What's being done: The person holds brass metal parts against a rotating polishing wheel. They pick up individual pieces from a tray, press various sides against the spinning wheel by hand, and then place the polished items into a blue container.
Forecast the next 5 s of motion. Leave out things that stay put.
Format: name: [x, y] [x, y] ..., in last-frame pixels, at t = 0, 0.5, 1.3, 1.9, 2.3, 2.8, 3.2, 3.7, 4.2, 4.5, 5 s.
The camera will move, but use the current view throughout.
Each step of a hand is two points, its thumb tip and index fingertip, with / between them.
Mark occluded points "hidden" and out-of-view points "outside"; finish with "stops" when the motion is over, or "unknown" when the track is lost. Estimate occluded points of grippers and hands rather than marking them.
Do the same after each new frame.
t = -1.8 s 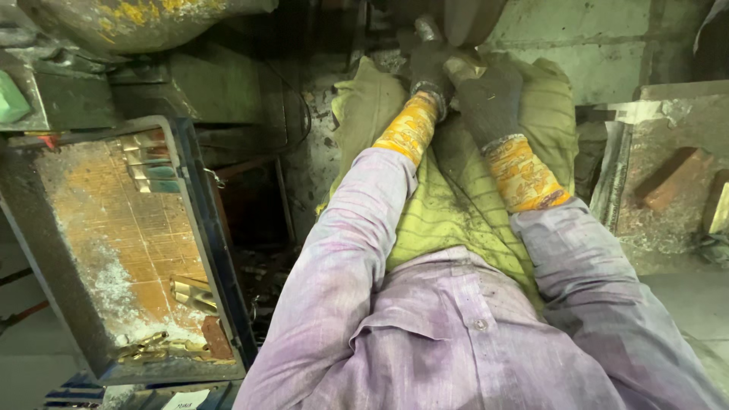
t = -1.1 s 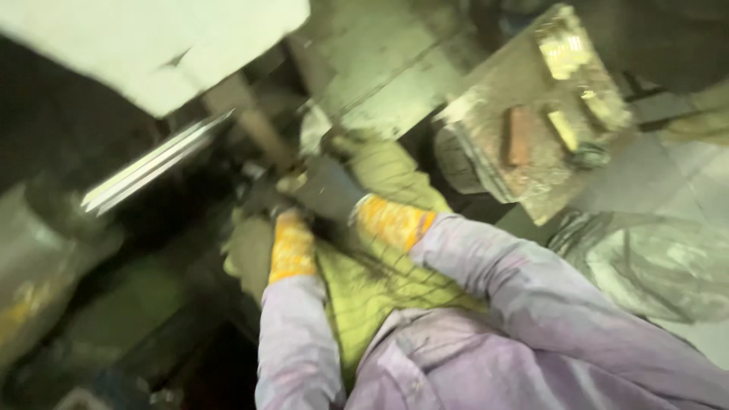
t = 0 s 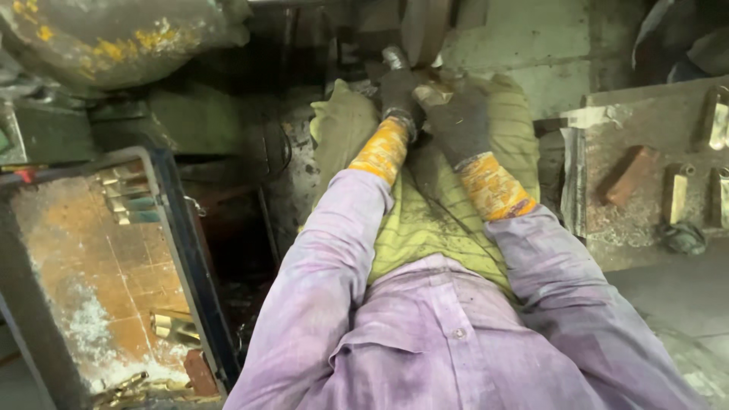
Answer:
brass lever handle: [431, 93] [425, 91] [440, 89] [457, 119] [434, 121] [450, 122] [458, 125] [443, 123] [439, 116] [447, 120] [446, 126]
left hand: [391, 52]/[423, 73] [398, 60]/[422, 74] [407, 56]/[429, 79] [432, 107]/[413, 115] [400, 83]/[407, 116] [421, 101]/[394, 134] [457, 91]/[421, 128] [422, 83]/[438, 100] [416, 60]/[423, 68] [430, 55]/[449, 57] [431, 61]/[452, 63]
right hand: [419, 91]/[432, 83] [420, 89]/[435, 81] [450, 89]/[459, 102] [451, 143]/[459, 128] [442, 143]/[453, 135] [439, 145]/[455, 142] [444, 147]/[456, 139] [440, 148]/[451, 135] [436, 160]/[447, 141] [420, 176]/[444, 149] [418, 182]/[447, 147]

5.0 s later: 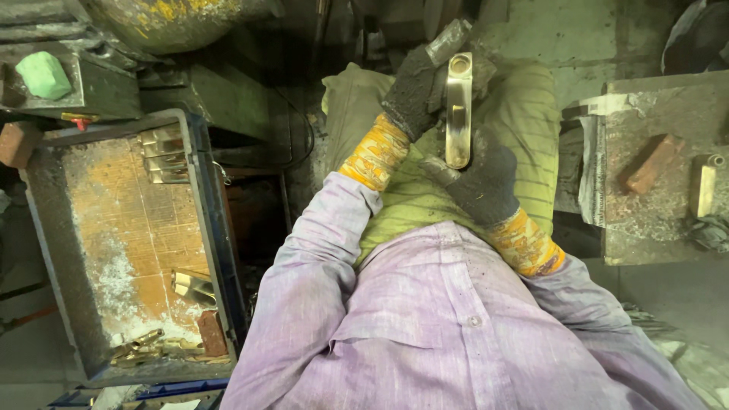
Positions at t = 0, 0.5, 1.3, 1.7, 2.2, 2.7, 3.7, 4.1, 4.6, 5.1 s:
brass lever handle: [458, 110] [458, 112] [467, 108] [475, 105] [474, 104] [461, 76] stops
left hand: [451, 43]/[470, 49] [453, 41]/[473, 45] [453, 40]/[474, 42] [459, 43]/[479, 41] [454, 50]/[468, 49] [421, 25]/[443, 57] [413, 29]/[446, 57] [428, 27]/[435, 46] [416, 30]/[447, 55] [440, 75]/[420, 47]
right hand: [423, 163]/[456, 132] [424, 164]/[458, 134] [440, 155]/[473, 138] [450, 150]/[474, 133] [458, 143]/[485, 100] [446, 94]/[461, 78] [447, 83]/[458, 82] [450, 82]/[455, 81] [450, 80]/[459, 79] [451, 83]/[463, 81]

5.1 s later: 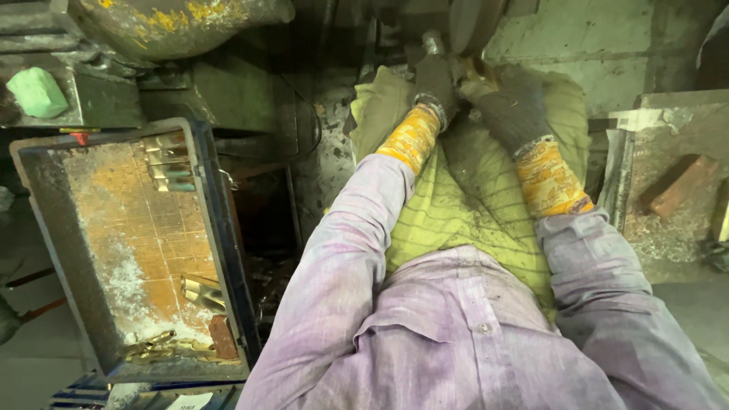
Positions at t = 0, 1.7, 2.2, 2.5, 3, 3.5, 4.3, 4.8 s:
brass lever handle: [477, 73] hidden outside outside outside outside outside outside
left hand: [453, 74]/[432, 45] [439, 46]/[462, 86] [445, 38]/[487, 69] [442, 36]/[487, 68] [452, 30]/[496, 62] [460, 24]/[502, 60] [454, 28]/[502, 58] [454, 28]/[497, 57]

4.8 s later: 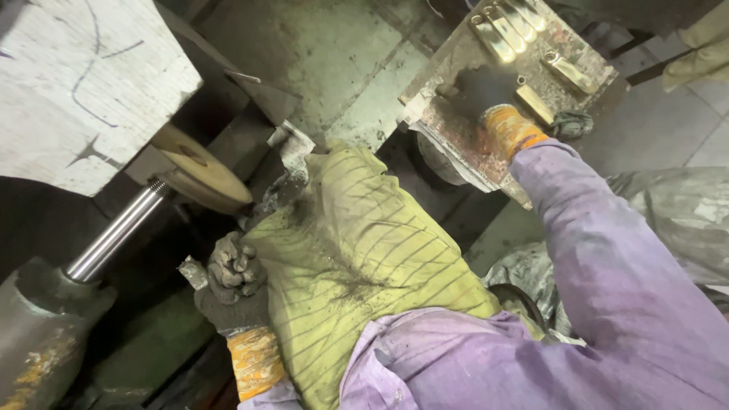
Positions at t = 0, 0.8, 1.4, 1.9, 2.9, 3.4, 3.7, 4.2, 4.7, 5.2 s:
reddish-brown polishing compound bar: [476, 116] [473, 102] [337, 171] [252, 243] [262, 234] [368, 141] [466, 132] [473, 142] [462, 141] [462, 141]
left hand: [172, 268]/[224, 239] [161, 287]/[211, 258] [152, 300]/[198, 296] [226, 253]/[230, 235] [223, 246]/[234, 238] [216, 244]/[247, 251] [212, 246]/[247, 245] [209, 248]/[240, 245] [224, 254]/[248, 241] [222, 302]/[231, 275]
right hand: [439, 91]/[461, 86] [461, 113]/[482, 87] [341, 167]/[300, 161] [247, 253]/[225, 241] [253, 233]/[244, 219] [373, 132]/[361, 121] [442, 135]/[468, 130] [471, 131]/[470, 114] [355, 205]/[340, 166] [271, 340]/[254, 308]

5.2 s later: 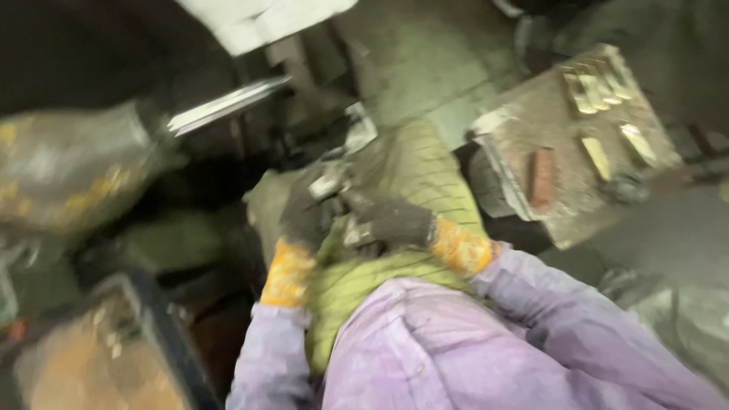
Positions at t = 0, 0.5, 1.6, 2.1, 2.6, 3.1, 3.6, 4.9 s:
brass lever handle: outside outside hidden hidden hidden hidden [157, 334] [422, 131]
left hand: [332, 174]/[345, 161] [318, 170]/[327, 175] outside outside [186, 401]/[179, 402] [186, 393]/[179, 395] [211, 282]/[179, 277] [390, 189]/[374, 158]
right hand: [346, 232]/[338, 204] [342, 209]/[340, 185] [342, 224]/[327, 204] [334, 228]/[327, 211] [343, 221]/[336, 209] [345, 223]/[339, 211] [332, 229]/[317, 196] [402, 147]/[391, 133]

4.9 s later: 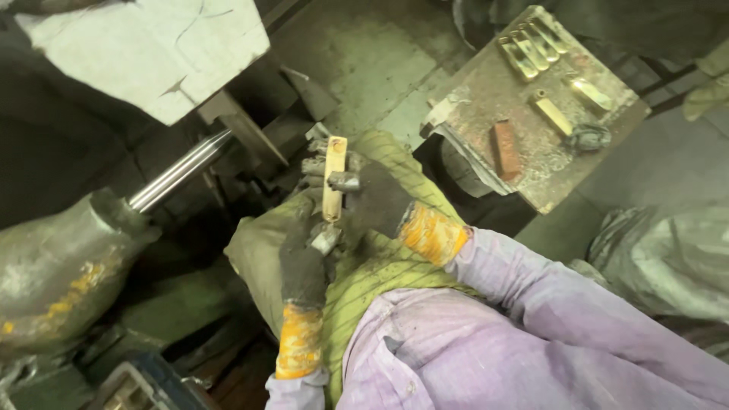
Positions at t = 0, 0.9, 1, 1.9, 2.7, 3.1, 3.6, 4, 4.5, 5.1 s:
brass lever handle: [334, 179] [289, 236] [285, 226] [282, 199] [275, 199] [279, 197] [282, 199] [282, 207] [276, 192] [260, 213]
left hand: [333, 231]/[311, 205] [253, 226]/[260, 215] [255, 221]/[262, 213] [271, 204]/[282, 195] [264, 201]/[279, 194] [269, 193]/[280, 195] [265, 196]/[277, 197] [256, 202]/[271, 199] [298, 247]/[251, 221] [271, 251]/[219, 232]
right hand: [331, 190]/[319, 177] [295, 255]/[270, 214] [296, 251]/[284, 220] [283, 217]/[287, 202] [276, 215]/[275, 202] [274, 215]/[275, 200] [273, 213]/[281, 208] [272, 203]/[277, 209] [275, 215]/[254, 179] [266, 219]/[255, 203]

